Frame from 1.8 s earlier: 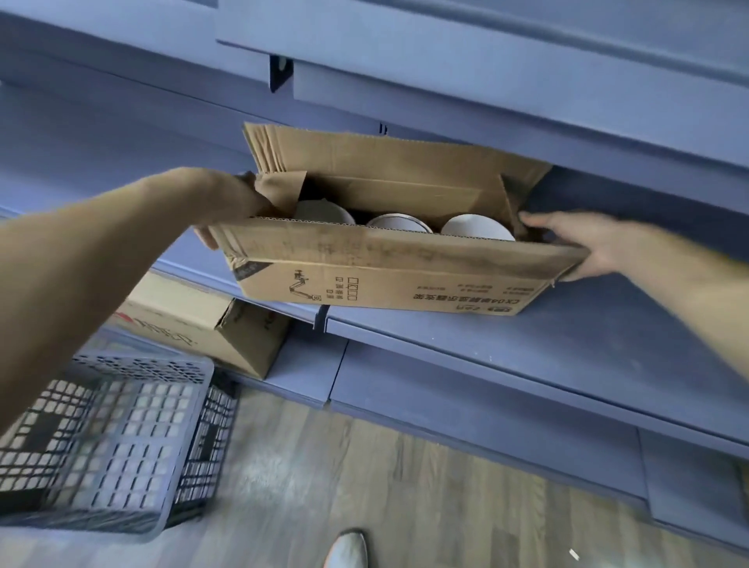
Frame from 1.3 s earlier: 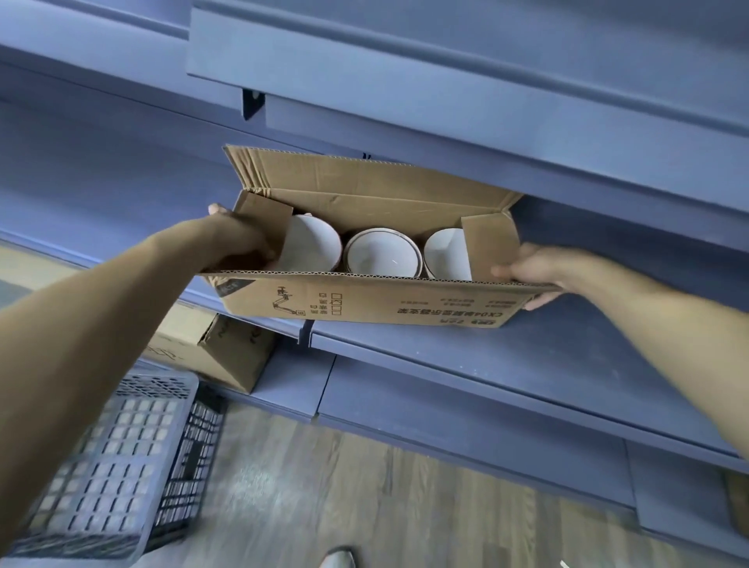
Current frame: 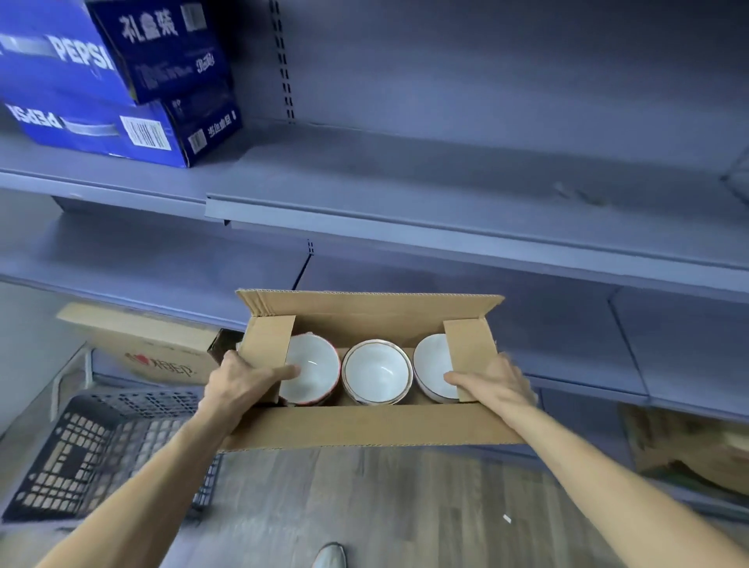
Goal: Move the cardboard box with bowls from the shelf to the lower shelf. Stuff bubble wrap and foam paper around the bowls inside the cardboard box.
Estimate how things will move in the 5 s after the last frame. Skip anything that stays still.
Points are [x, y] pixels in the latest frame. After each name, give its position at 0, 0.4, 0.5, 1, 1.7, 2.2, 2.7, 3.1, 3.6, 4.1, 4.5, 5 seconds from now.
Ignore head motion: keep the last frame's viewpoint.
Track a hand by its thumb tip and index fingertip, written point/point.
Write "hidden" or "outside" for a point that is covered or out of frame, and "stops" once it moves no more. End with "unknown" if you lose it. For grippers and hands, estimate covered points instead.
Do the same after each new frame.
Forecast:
open cardboard box with bowls: [372, 369] [482, 398] [529, 402] outside outside outside [747, 361] [729, 347] [734, 354] [731, 355] outside outside
left hand: [303, 366]/[252, 362] [419, 377]/[357, 355] [470, 379]/[400, 351] outside/[658, 387] outside outside/[696, 340] outside/[675, 332] [743, 344]/[666, 335] outside/[692, 342] outside/[688, 343] outside/[717, 348] [715, 332]/[704, 325]
right hand: [444, 374]/[485, 365] [606, 434]/[667, 435] [674, 455]/[741, 468] outside outside outside outside outside outside outside outside outside

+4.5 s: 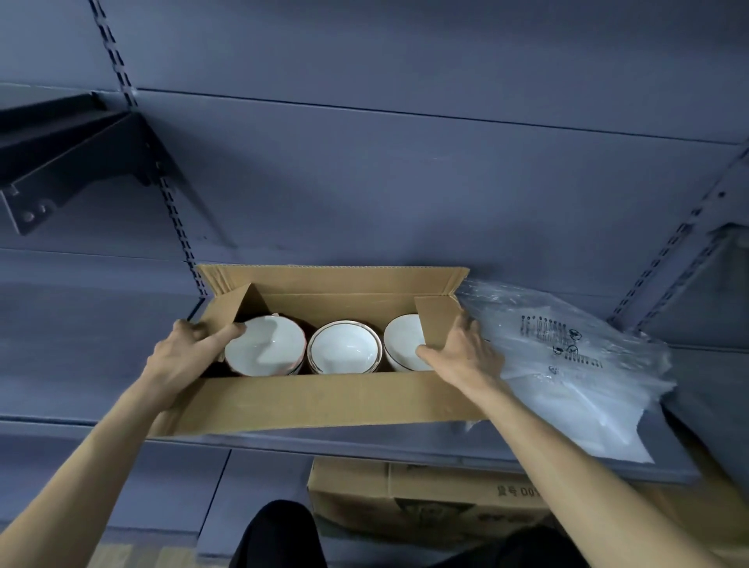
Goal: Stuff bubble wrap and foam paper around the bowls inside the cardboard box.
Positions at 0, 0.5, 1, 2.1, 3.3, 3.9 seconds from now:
clear printed plastic wrap: [562, 343] [562, 343] [562, 343] [539, 343] [352, 278] [345, 321]
left hand: [245, 324]/[208, 339] [143, 313]/[150, 305] [164, 338]/[158, 343] [521, 275]/[522, 266] [307, 275]/[303, 259] [283, 328]/[284, 307]
right hand: [419, 348]/[469, 311] [461, 306]/[464, 321] [492, 322]/[490, 334] [564, 309]/[572, 299] [399, 264]/[400, 265] [400, 315]/[399, 305]

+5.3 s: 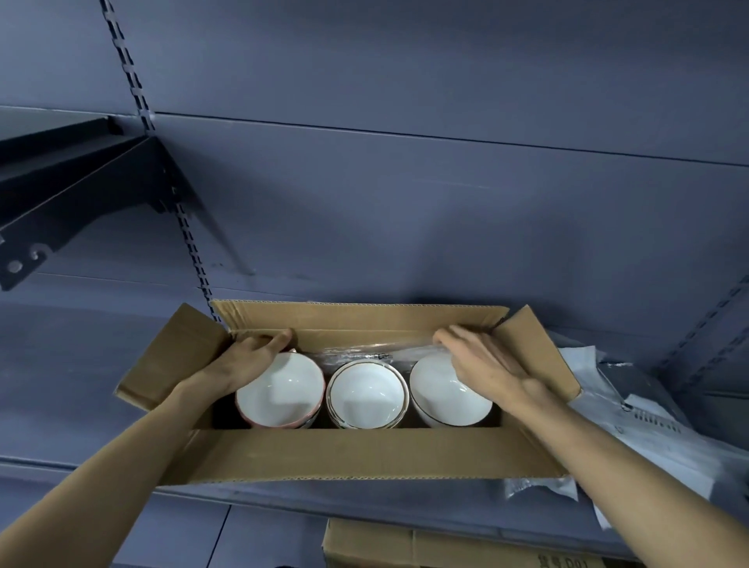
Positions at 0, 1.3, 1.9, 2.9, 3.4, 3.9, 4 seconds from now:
clear printed plastic wrap: [372, 354] [372, 358] [373, 358] [390, 361] stops
clear printed plastic wrap: [653, 422] [653, 422] [653, 422] [653, 422] [639, 418] [664, 350] [637, 330]
left hand: [291, 328]/[289, 342] [282, 336]/[274, 355] [284, 332]/[274, 347] [513, 328]/[524, 313] [555, 411]/[569, 366] [616, 333]/[613, 334] [596, 313]/[579, 309]
right hand: [471, 357]/[445, 351] [468, 362]/[463, 355] [442, 341]/[452, 369] [517, 339]/[512, 317] [675, 464]/[661, 399] [694, 382]/[703, 382] [658, 363]/[670, 361]

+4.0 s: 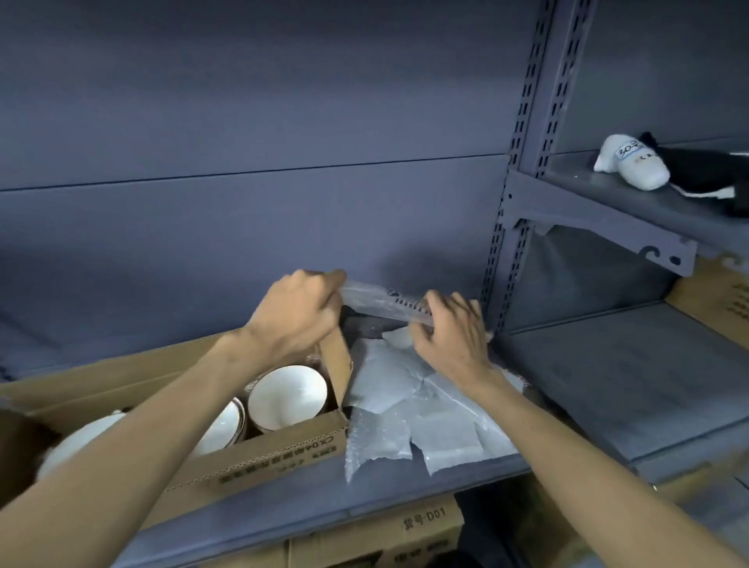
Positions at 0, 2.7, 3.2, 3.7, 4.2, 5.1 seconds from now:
clear printed plastic wrap: [389, 302] [167, 456] hidden hidden hidden hidden
white foam sheet: [453, 385] [453, 385] [464, 383] [475, 380] [459, 343] [155, 388]
left hand: [332, 299]/[324, 299] [78, 424]/[78, 452] [359, 321]/[370, 305] [426, 403]/[445, 373] [429, 334]/[442, 324] [56, 378]/[43, 354]
right hand: [418, 323]/[428, 318] [200, 405]/[257, 425] [382, 326]/[351, 313] [478, 433]/[479, 396] [476, 365]/[484, 348] [187, 377]/[171, 336]

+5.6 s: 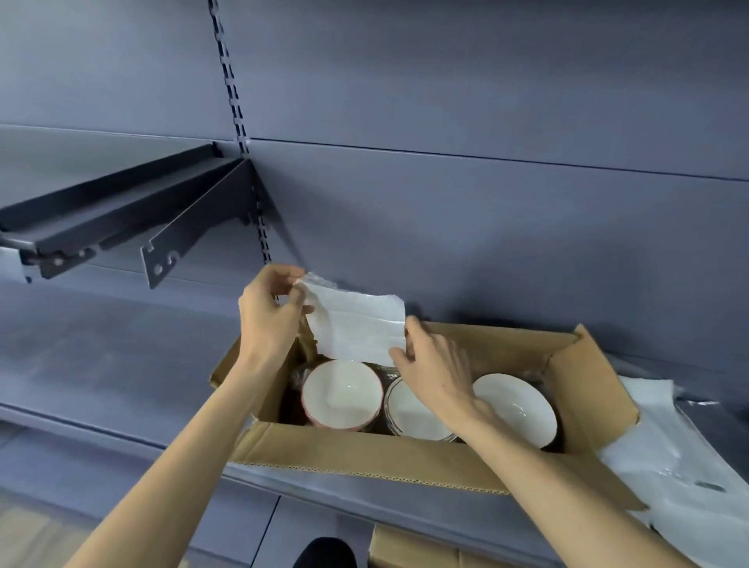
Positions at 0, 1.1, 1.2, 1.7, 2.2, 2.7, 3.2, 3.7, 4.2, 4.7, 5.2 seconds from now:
white foam sheet: [355, 324] [342, 343] [345, 344] stops
white bubble-textured sheet: [641, 451] [641, 451] [641, 451] [641, 451] [641, 451] [685, 433] [688, 348] [556, 330] [463, 359] [444, 351] [442, 344]
left hand: [293, 284]/[299, 276] [283, 327]/[288, 323] [287, 323]/[290, 316] [516, 332]/[521, 324] [661, 422]/[668, 412] [666, 445]/[641, 425] [683, 351]/[654, 331] [550, 294]/[554, 284] [432, 318]/[441, 320] [440, 321]/[440, 317] [423, 332]/[421, 328]
right hand: [402, 347]/[411, 345] [387, 348]/[392, 355] [388, 348]/[394, 357] [540, 335]/[531, 328] [729, 468]/[718, 461] [704, 442]/[696, 423] [697, 378]/[695, 377] [585, 337]/[582, 333] [590, 354]/[577, 342] [470, 391]/[453, 383] [432, 371]/[423, 372]

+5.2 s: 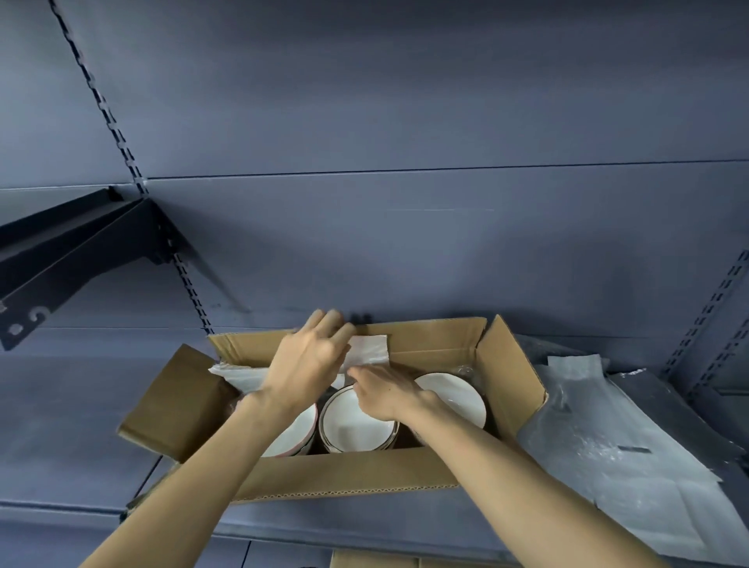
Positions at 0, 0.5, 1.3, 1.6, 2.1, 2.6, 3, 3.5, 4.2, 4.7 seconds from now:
white bubble-textured sheet: [365, 354] [354, 363] [333, 365] [349, 365] [343, 368] [349, 366] [342, 371] [354, 376] stops
small white foam sheet: [579, 381] [579, 381] [579, 381] [579, 381] [579, 381] [579, 381] [579, 381] [579, 381] [579, 381] [599, 358]
left hand: [341, 345]/[339, 342] [358, 382]/[360, 374] [348, 390]/[349, 389] [343, 389]/[327, 394] [331, 385]/[328, 379] [344, 377]/[320, 383] [309, 353]/[309, 391] [314, 353]/[308, 381] [565, 337]/[569, 325] [521, 317]/[543, 291]
right hand: [363, 382]/[358, 384] [397, 383]/[380, 375] [353, 363]/[355, 342] [389, 350]/[388, 356] [387, 354]/[401, 369] [387, 350]/[408, 370] [378, 356]/[399, 369] [407, 351]/[410, 362] [653, 430]/[656, 431] [620, 362]/[630, 363]

